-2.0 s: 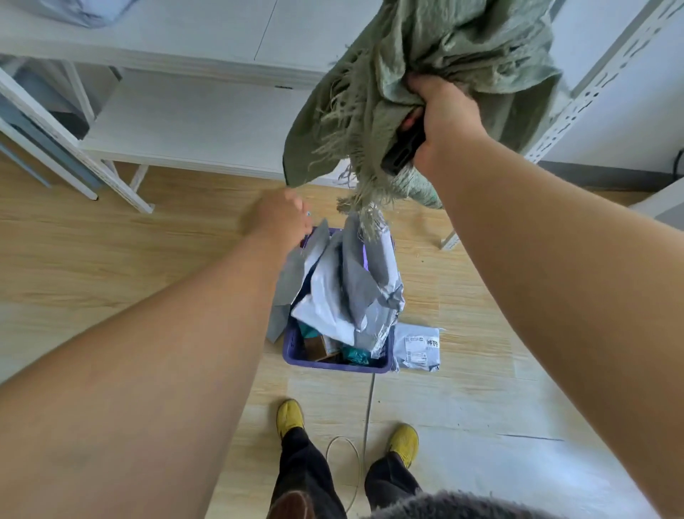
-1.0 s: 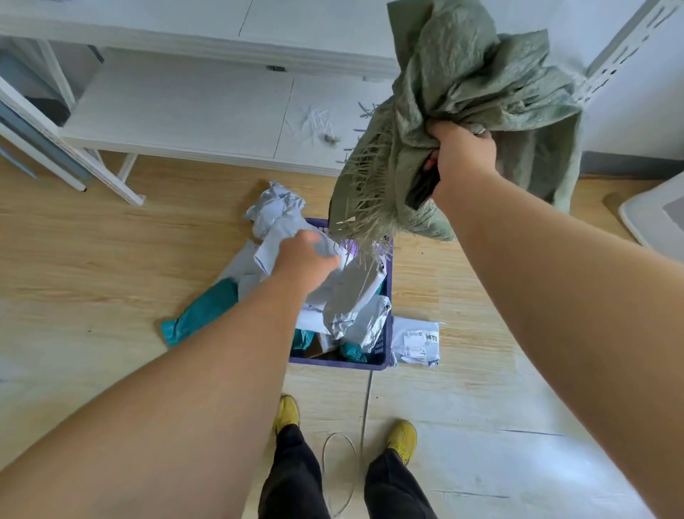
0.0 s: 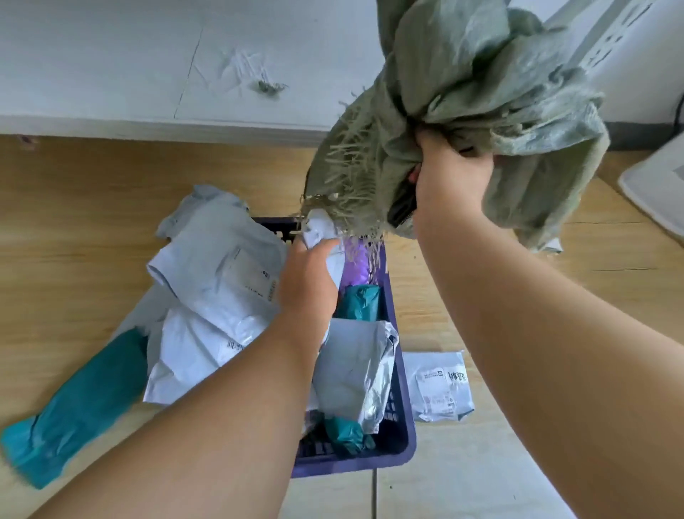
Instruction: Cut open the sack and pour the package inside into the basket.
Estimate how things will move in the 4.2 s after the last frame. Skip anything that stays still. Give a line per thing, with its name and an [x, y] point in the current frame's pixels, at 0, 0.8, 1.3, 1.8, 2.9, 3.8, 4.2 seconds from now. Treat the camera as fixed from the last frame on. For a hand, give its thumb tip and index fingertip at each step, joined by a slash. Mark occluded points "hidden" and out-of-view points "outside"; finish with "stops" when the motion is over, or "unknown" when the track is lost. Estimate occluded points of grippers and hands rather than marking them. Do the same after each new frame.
green woven sack: [465, 123] [511, 286] [589, 349] [581, 390] [441, 367] stops
black utility knife: [404, 203] hidden hidden [503, 377] [397, 289] [445, 268] [446, 263]
crinkled silver-grey mailer: [324, 251] [368, 316] [502, 353] [524, 365] [333, 336] [349, 376] [370, 404]
left hand: [314, 268]/[333, 234] [305, 233]/[327, 188] [405, 270]/[434, 249] [425, 282]/[461, 250] [302, 276]/[276, 231] [306, 284]/[329, 291] [329, 302]/[340, 307]
right hand: [417, 122]/[441, 124] [504, 273]/[519, 261] [591, 338]/[601, 335] [508, 346]/[504, 355] [372, 269]/[377, 276] [428, 242]/[426, 254] [441, 232]/[435, 242]

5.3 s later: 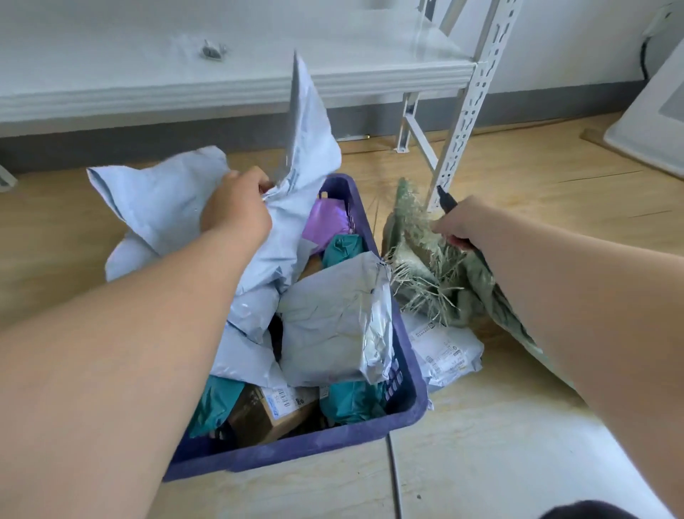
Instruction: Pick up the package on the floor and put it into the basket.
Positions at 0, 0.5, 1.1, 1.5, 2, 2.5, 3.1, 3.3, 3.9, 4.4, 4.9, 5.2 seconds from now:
green woven sack: [454, 280] [533, 279] [599, 309] [559, 299] stops
black utility knife: [457, 219] [463, 257] [468, 293] [471, 313] [475, 340] [484, 275] [583, 50] outside outside outside outside outside
small boxy grey package with handwriting: [444, 350] [444, 350] [444, 350] [444, 350] [437, 357] [461, 311] [493, 110] [452, 54] [318, 29] [248, 80] [252, 57] [262, 79]
crinkled silver-grey mailer: [294, 187] [377, 221] [410, 224] [406, 225] [404, 226] [403, 231] [353, 213] [329, 220] [253, 246] stops
left hand: [249, 202]/[268, 184] [336, 254]/[334, 244] [370, 264]/[347, 257] [358, 265]/[338, 256] [376, 251]/[338, 250] [367, 237]/[337, 230] [366, 229]/[364, 236] [325, 188]/[322, 198] [219, 150]/[205, 156] [234, 151]/[219, 156] [256, 147]/[229, 137] [247, 137]/[241, 148]
right hand: [428, 228]/[447, 242] [488, 298]/[474, 275] [540, 333]/[539, 310] [485, 333]/[476, 311] [483, 364]/[484, 360] [499, 294]/[497, 282] [601, 81]/[600, 58] outside outside outside outside outside

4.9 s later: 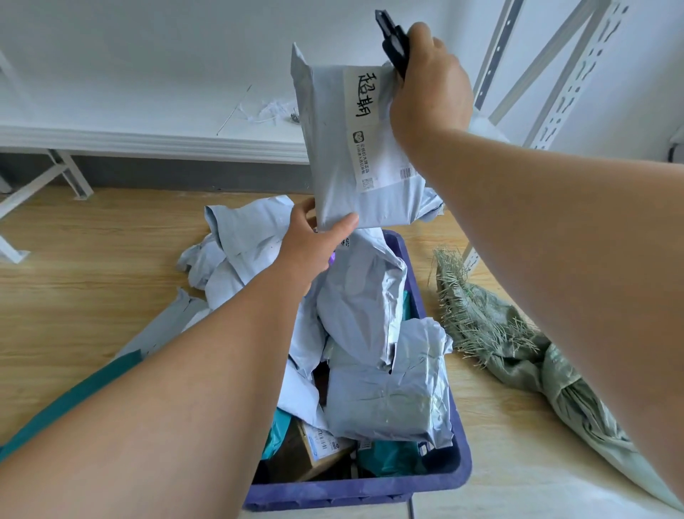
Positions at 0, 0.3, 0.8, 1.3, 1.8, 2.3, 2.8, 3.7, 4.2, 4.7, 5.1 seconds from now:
black utility knife: [395, 45] [394, 65] [372, 110] [339, 260] [285, 326] [304, 432] [322, 352] [219, 338] [195, 314] [377, 253] [404, 282]
purple plastic basket: [358, 396] [358, 396] [358, 396] [358, 396] [358, 396] [353, 412] [357, 376] [353, 370] stops
small boxy grey package with handwriting: [361, 144] [364, 160] [328, 190] [329, 264] [330, 255] stops
large pale grey mailer with label: [254, 235] [254, 235] [254, 235] [266, 242] [292, 215] stops
pale grey padded mailer: [283, 375] [283, 375] [283, 375] [283, 375] [283, 375] [251, 357] [268, 305] [261, 290] stops
grey mailer with barcode label: hidden hidden hidden hidden hidden hidden [211, 399] [201, 359] [148, 298] [315, 249] [351, 304]
left hand: [353, 212]/[328, 200] [351, 205]/[334, 209] [302, 218]/[287, 233] [302, 293]/[294, 260] [197, 287]/[160, 275] [277, 354]/[224, 335] [281, 317]/[254, 300] [238, 397]/[223, 355] [146, 311]/[151, 312] [334, 236]/[348, 236] [352, 357]/[362, 330]
right hand: [421, 67]/[417, 49] [422, 86]/[415, 70] [378, 128]/[373, 124] [355, 273]/[348, 260] [268, 336]/[287, 328] [286, 512]/[314, 445] [303, 391]/[331, 363] [214, 354]/[230, 347] [170, 334]/[177, 306] [345, 262]/[348, 262] [395, 285]/[404, 269]

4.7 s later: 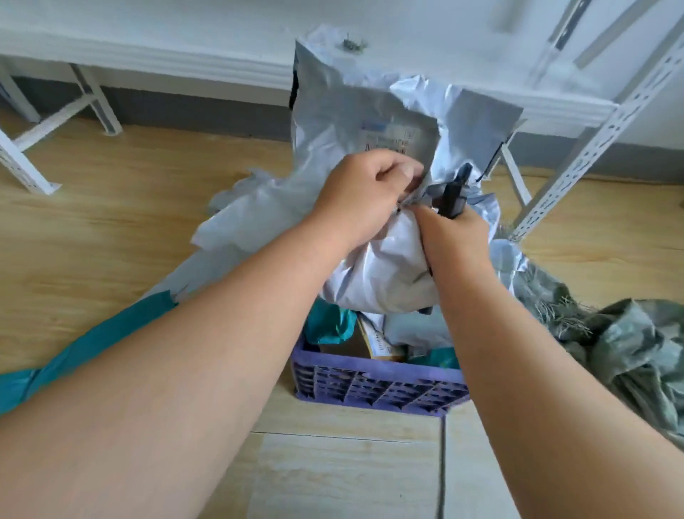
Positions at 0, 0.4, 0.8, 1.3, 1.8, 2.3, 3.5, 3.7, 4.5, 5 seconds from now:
black utility knife: [453, 196] [475, 236] [395, 301] [308, 231] [213, 294] [235, 304] [481, 228] [459, 231] [416, 258] [386, 225]
grey mailer with barcode label: [385, 182] [408, 257] [382, 269] [375, 273] [375, 273] [375, 273] [375, 273] [375, 273] hidden hidden
flat grey mailer: [198, 273] [198, 273] [198, 273] [198, 273] [222, 304] [233, 304] [412, 176] [400, 182] [386, 241] [405, 239]
left hand: [407, 169]/[423, 170] [400, 316]/[411, 289] [377, 338]/[387, 332] [252, 236]/[258, 242] [234, 378]/[214, 328] [211, 378]/[215, 354] [346, 211]/[357, 216] [332, 214]/[349, 225] [380, 328]/[382, 252] [365, 243]/[357, 226]
right hand: [412, 205]/[415, 205] [464, 239]/[476, 221] [400, 311]/[401, 310] [307, 241]/[299, 232] [214, 316]/[214, 309] [234, 323]/[231, 317] [462, 227]/[460, 222] [434, 234]/[433, 236] [407, 290]/[426, 235] [389, 247]/[391, 217]

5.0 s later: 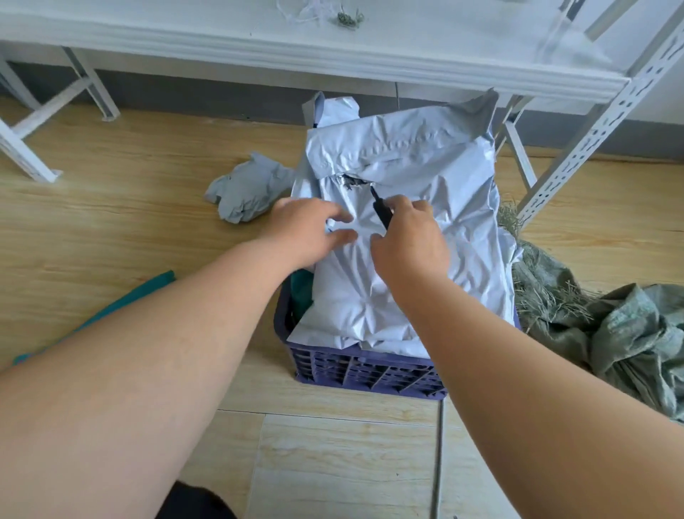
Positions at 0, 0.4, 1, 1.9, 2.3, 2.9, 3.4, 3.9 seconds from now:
black utility knife: [383, 211] [217, 236] [215, 281] [245, 176] [425, 163] [400, 213] [257, 200] [247, 260]
flat grey mailer: [406, 225] [441, 209] stops
long teal package: [107, 310] [107, 310] [100, 346] [179, 137] [341, 114] [385, 213] [401, 206] [401, 206]
left hand: [361, 229]/[354, 213] [187, 265]/[190, 256] [178, 342]/[175, 333] [174, 111]/[137, 69] [349, 1]/outside [357, 211]/[354, 180] [224, 222]/[224, 228] [228, 231]/[224, 213]
right hand: [386, 234]/[388, 203] [220, 258]/[220, 240] [214, 301]/[217, 290] [214, 187]/[231, 175] [381, 108]/[412, 139] [398, 236]/[392, 197] [265, 224]/[270, 210] [227, 255]/[237, 259]

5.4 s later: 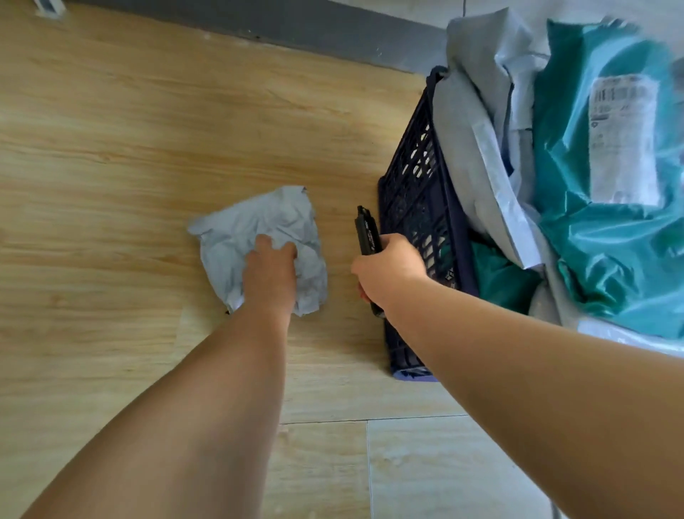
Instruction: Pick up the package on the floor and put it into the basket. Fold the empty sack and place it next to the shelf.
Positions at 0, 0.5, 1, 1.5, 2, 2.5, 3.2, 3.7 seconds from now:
black utility knife: [370, 246] outside outside outside outside outside outside outside
crumpled grey package: [262, 248] outside [627, 111] [553, 141] [521, 144] [521, 144] hidden hidden
left hand: [288, 268]/[287, 253] [528, 39]/outside outside [649, 183]/[605, 139] outside outside outside outside
right hand: [360, 265]/[368, 246] [650, 63]/[634, 69] outside outside outside outside outside outside

